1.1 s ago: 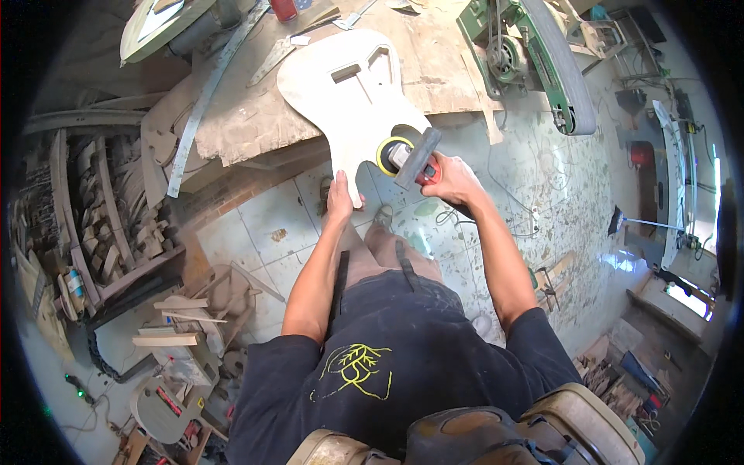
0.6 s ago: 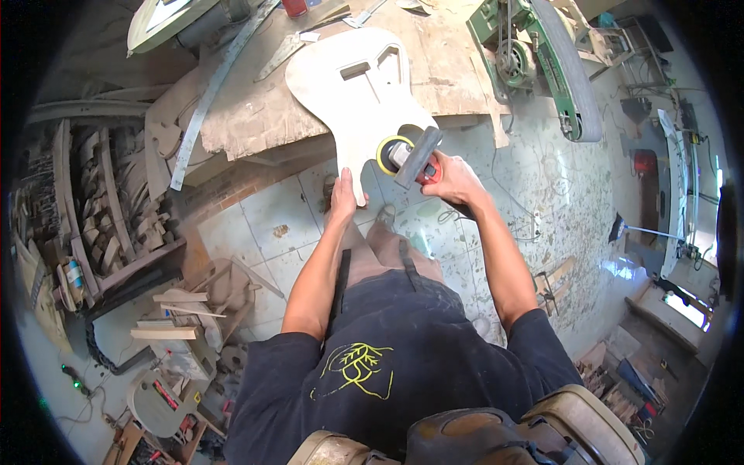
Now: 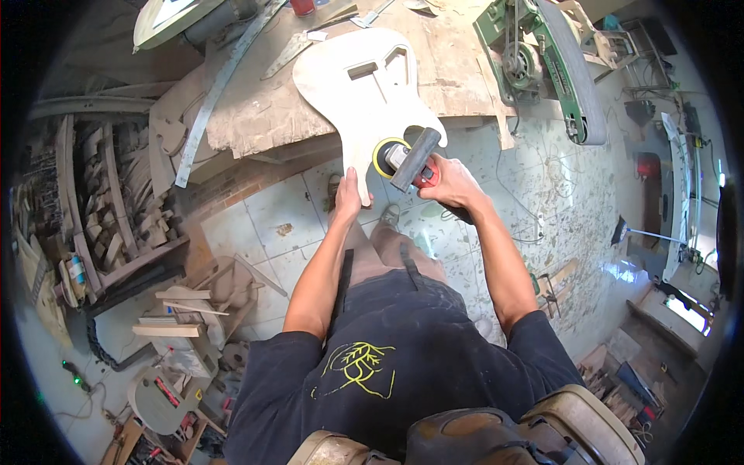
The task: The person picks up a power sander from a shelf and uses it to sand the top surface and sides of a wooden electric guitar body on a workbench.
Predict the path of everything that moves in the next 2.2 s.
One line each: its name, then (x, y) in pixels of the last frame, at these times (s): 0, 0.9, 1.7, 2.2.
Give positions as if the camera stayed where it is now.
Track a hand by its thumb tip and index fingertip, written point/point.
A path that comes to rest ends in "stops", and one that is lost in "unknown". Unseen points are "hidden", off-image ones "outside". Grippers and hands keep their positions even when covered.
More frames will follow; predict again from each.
red power sander with yellow disc: (408, 163) (412, 157) (423, 148) (423, 152)
right hand: (424, 191)/(432, 171) (427, 187)/(438, 169) (435, 180)/(445, 160) (435, 181)/(444, 160)

